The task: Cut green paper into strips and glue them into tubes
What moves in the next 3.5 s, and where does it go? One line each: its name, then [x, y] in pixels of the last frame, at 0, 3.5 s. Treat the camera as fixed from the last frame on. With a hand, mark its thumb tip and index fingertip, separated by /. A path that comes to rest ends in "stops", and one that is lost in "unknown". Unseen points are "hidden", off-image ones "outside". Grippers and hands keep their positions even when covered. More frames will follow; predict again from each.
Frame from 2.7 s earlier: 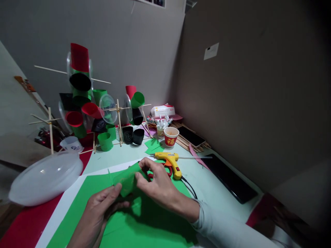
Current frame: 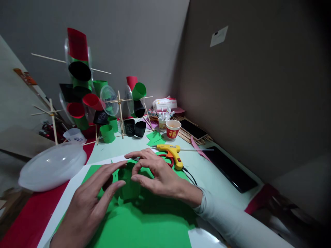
green paper tube: [129, 180] [122, 172]
left hand: [124, 180]/[128, 166] [112, 174]/[114, 172]
right hand: [129, 179]/[135, 182] [150, 134]/[150, 129]

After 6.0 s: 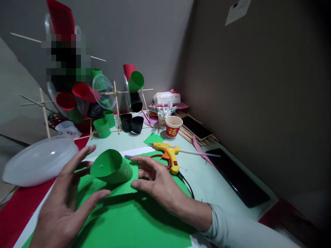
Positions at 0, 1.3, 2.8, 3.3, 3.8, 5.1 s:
green paper tube: [112, 168] [114, 184] [128, 172] [122, 189] [120, 196] [120, 195]
left hand: [108, 182]/[87, 149] [130, 193]/[130, 173] [111, 243]/[126, 216] [106, 225]/[119, 219] [97, 218]/[105, 189] [102, 217]/[114, 196]
right hand: [127, 188]/[130, 162] [134, 205]/[126, 173] [139, 173]/[139, 167] [135, 201]/[126, 207] [129, 207]/[126, 210] [145, 213]/[142, 211]

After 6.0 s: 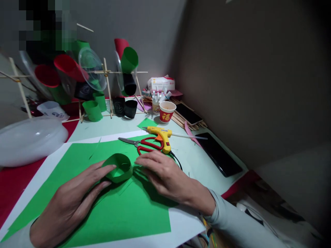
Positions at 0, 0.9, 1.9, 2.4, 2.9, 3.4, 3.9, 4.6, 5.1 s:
green paper tube: [118, 169] [157, 159] [165, 150] [166, 148] [169, 148] [161, 165] [109, 231] [98, 239] hidden
large green paper sheet: [109, 193] [100, 184] [113, 166] [117, 166] [113, 162] stops
small green paper piece: hidden hidden [130, 183] [109, 170] [123, 177] [114, 227] [110, 243] [108, 247] [108, 247]
left hand: [107, 186]/[114, 170] [112, 239]/[119, 193] [111, 179]/[118, 157] [123, 161]/[123, 147] [105, 202]/[128, 185] outside/[122, 228] outside outside unknown
right hand: [144, 171]/[132, 166] [171, 160]/[168, 163] [176, 149]/[176, 154] [178, 147]/[176, 152] [180, 147]/[179, 151] [174, 164]/[174, 168] [125, 241]/[120, 243] outside/[101, 242] [144, 215]/[137, 195]

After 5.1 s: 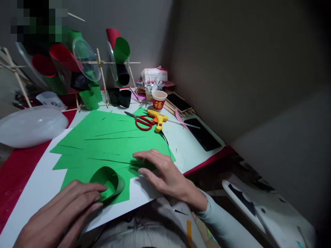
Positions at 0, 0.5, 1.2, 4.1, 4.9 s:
green paper tube: hidden hidden [107, 188] [124, 173] [93, 92]
small green paper piece: [116, 195] [116, 195] [116, 195] [114, 190] [85, 123]
right hand: [138, 172]/[132, 159] [129, 189]/[123, 165] [116, 205]/[109, 180] [132, 189]/[129, 165] [107, 110]/[101, 89]

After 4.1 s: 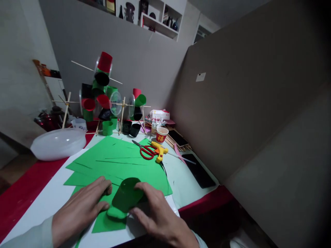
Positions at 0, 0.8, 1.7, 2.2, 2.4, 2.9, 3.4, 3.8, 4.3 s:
green paper tube: [127, 195] [128, 130] [123, 144] [123, 146] [123, 146] [123, 150] [121, 147] [125, 153] [123, 152]
small green paper piece: [110, 217] [110, 146] [114, 138] [114, 136] [114, 140] [116, 148] hidden hidden hidden
left hand: [109, 201]/[111, 196] [110, 141]/[107, 142] [110, 134]/[110, 136] [115, 142]/[110, 129] [123, 147]/[115, 131] [123, 143]/[120, 138] [118, 141]/[116, 138] [121, 146]/[120, 142] [120, 147]/[119, 140]
right hand: [131, 213]/[132, 188] [132, 141]/[134, 129] [133, 155]/[126, 150] [130, 155]/[127, 154] [126, 155]/[127, 155] [120, 160]/[124, 153] [122, 158]/[125, 132] [124, 161]/[122, 136] [125, 161]/[119, 142]

